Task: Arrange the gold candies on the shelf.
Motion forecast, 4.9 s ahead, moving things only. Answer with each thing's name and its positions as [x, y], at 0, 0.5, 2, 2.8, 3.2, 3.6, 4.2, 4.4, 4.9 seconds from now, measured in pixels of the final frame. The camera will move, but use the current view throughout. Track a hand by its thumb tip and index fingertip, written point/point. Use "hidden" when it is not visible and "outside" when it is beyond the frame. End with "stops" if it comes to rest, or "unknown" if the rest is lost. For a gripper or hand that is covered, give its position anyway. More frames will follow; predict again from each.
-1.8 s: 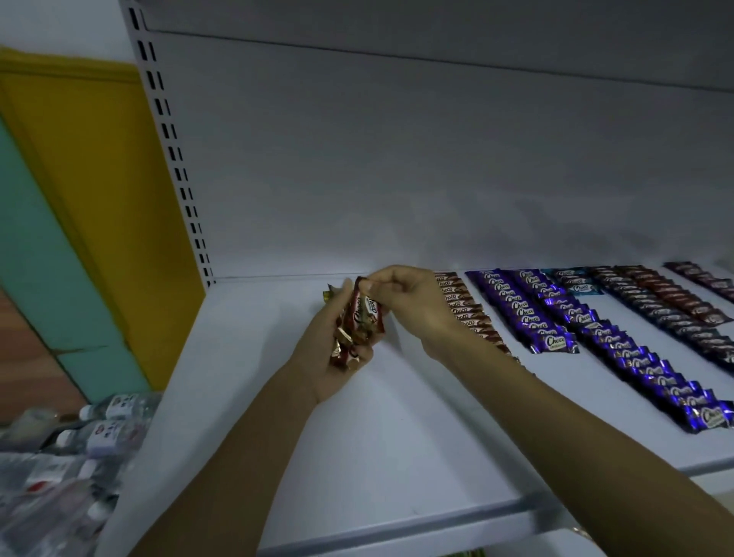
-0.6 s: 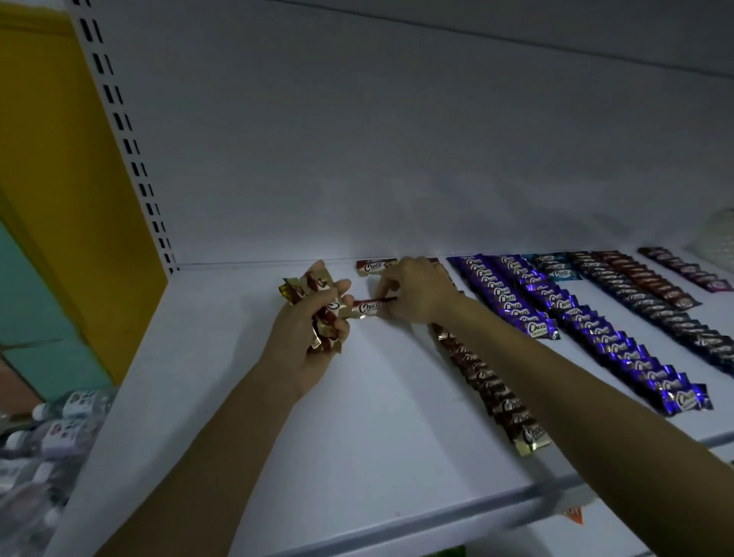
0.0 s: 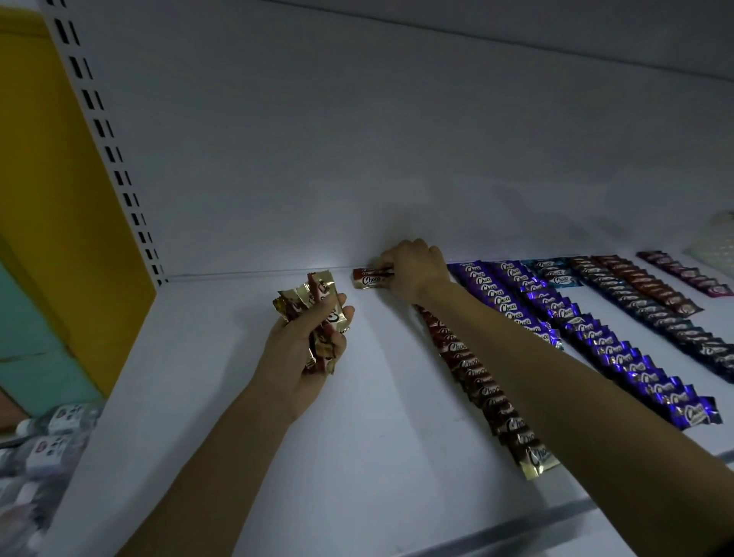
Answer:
bunch of red-and-gold candies: [314, 320] [315, 320] [311, 321] [312, 322] [313, 322] [313, 321] [311, 324] [315, 336] [307, 335]
red-and-gold candy bar: hidden hidden hidden hidden hidden hidden [323, 298] [332, 309] [380, 331]
left hand: [335, 298]/[343, 296] [335, 299]/[342, 290] [330, 295]/[342, 284] [329, 298]/[344, 291] [329, 297]/[343, 293] [329, 297]/[342, 292] [322, 287]/[339, 291] [333, 286]/[356, 293] [326, 285]/[334, 293]
right hand: [384, 274]/[370, 264] [387, 277]/[372, 265] [397, 282]/[388, 282] [382, 280]/[374, 275] [379, 281]/[373, 278] [377, 279]/[374, 274] [364, 263]/[360, 266] [351, 293]/[344, 285] [423, 320]/[402, 329]

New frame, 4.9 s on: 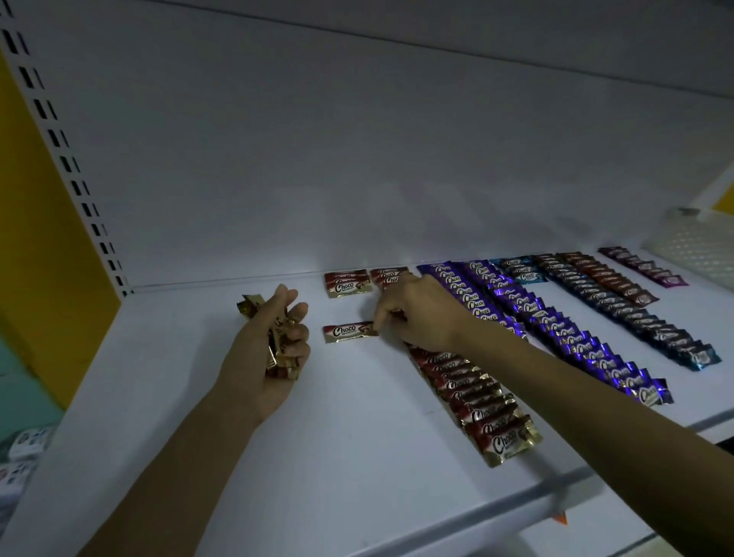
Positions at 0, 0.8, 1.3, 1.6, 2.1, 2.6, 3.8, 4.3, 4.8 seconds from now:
bunch of red-and-gold candies: [273, 338] [275, 326] [262, 334] [288, 323] [301, 324] [291, 331] [280, 327] stops
red-and-gold candy bar: [350, 332] [347, 298] hidden hidden hidden hidden [344, 292] stops
red-and-gold candy bar: hidden hidden hidden hidden [319, 311] [319, 304] [350, 305] [348, 302] [347, 299]
left hand: [291, 287]/[300, 295] [292, 323]/[286, 287] [271, 291]/[275, 300] [269, 275]/[303, 294] [312, 301]/[327, 293] [296, 297]/[311, 287] [300, 293]/[304, 292] [299, 296]/[309, 290] [288, 284]/[308, 287]
right hand: [392, 319]/[372, 329] [352, 286]/[352, 279] [274, 358]/[290, 323] [283, 316]/[302, 310] [305, 280]/[313, 310] [335, 310]/[320, 300] [352, 299]/[352, 291] [353, 297]/[353, 287] [348, 290]/[353, 285]

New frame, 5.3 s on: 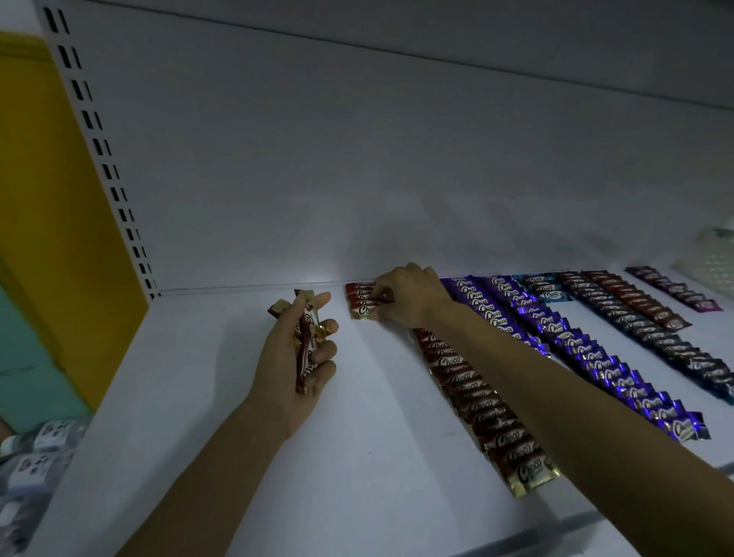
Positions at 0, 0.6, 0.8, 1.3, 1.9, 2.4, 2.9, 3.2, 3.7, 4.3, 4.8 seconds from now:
bunch of red-and-gold candies: [304, 338] [316, 345] [311, 346] [310, 345] [316, 340] [326, 328] [309, 348] [314, 346] [327, 364] [317, 355] [309, 349]
red-and-gold candy bar: hidden [329, 316] [368, 297] [378, 338] hidden hidden [372, 318] stops
red-and-gold candy bar: hidden hidden hidden hidden hidden [360, 318] [374, 348] [371, 325] hidden hidden [373, 324]
red-and-gold candy bar: hidden hidden hidden hidden hidden hidden hidden hidden [327, 348] [372, 326] [378, 335]
left hand: [308, 294]/[335, 296] [321, 303]/[348, 312] [323, 303]/[346, 299] [313, 303]/[341, 297] [329, 302]/[327, 273] [353, 325]/[361, 337] [308, 302]/[339, 302] [308, 298]/[340, 295] [318, 289]/[367, 321] [344, 328]/[357, 314] [322, 307]/[318, 304]
right hand: [369, 305]/[369, 290] [335, 316]/[339, 316] [377, 291]/[378, 283] [385, 328]/[382, 322] [351, 292]/[356, 313] [377, 321]/[380, 304] [384, 340]/[379, 343] [382, 310]/[376, 305] [326, 329]/[333, 328] [382, 307]/[385, 318] [390, 317]/[387, 318]

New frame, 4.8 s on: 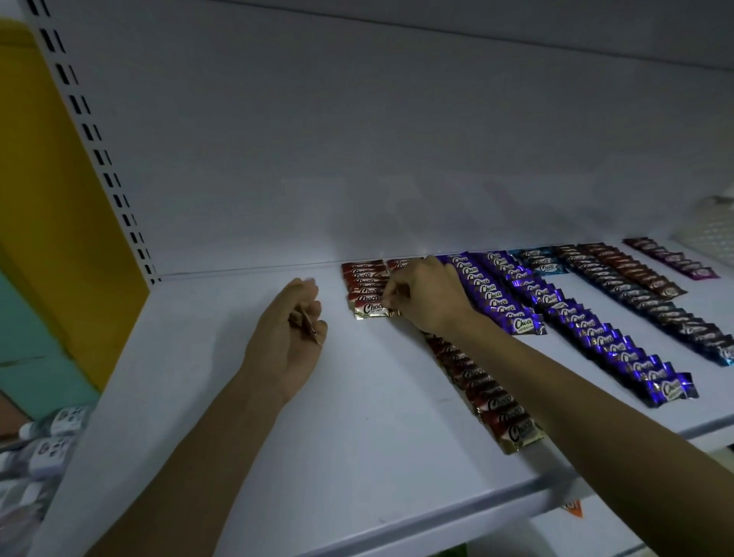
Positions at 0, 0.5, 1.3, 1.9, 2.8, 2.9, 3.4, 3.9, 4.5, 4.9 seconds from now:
red-and-gold candy bar: hidden hidden hidden [310, 318] [369, 309] [375, 334] [370, 347] [372, 292] [375, 314] hidden
red-and-gold candy bar: hidden hidden hidden hidden [297, 303] [298, 307] [297, 312] [315, 301] [308, 312] [335, 321]
left hand: [316, 283]/[313, 281] [303, 279]/[321, 282] [330, 287]/[312, 279] [269, 272]/[317, 283] [306, 282]/[311, 289] [306, 271]/[303, 289] [300, 277]/[329, 281] [346, 298]/[358, 300] [290, 270]/[342, 270] [314, 279]/[347, 260]
right hand: [386, 293]/[382, 294] [377, 297]/[375, 284] [376, 300]/[376, 289] [321, 294]/[336, 294] [377, 311]/[371, 307] [387, 332]/[374, 333] [375, 335]/[383, 326] [381, 288]/[383, 296] [375, 298]/[371, 297] [333, 326]/[333, 321]

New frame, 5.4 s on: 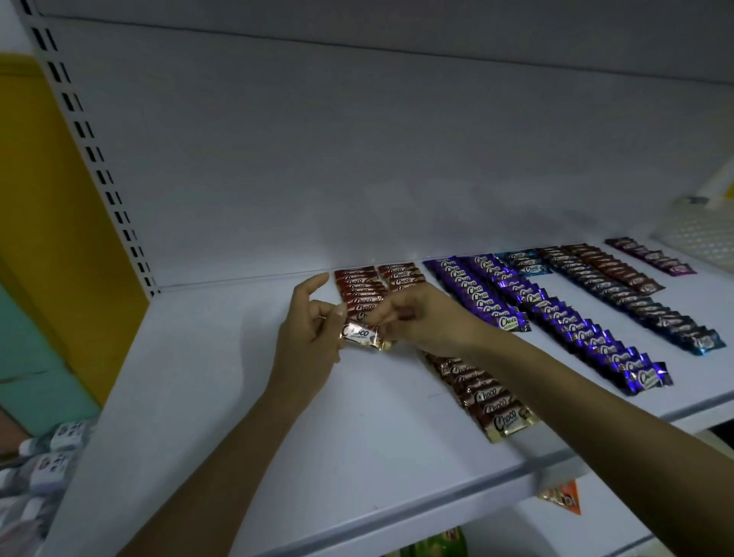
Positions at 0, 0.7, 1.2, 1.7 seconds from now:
red-and-gold candy bar: [362, 335] [370, 324] [384, 320] [387, 319]
left hand: [336, 304]/[329, 272] [337, 322]/[332, 297] [372, 304]/[359, 264] [372, 306]/[355, 275]
right hand: [384, 332]/[369, 328] [378, 308]/[374, 306] [386, 311]/[384, 306] [395, 305]/[388, 302]

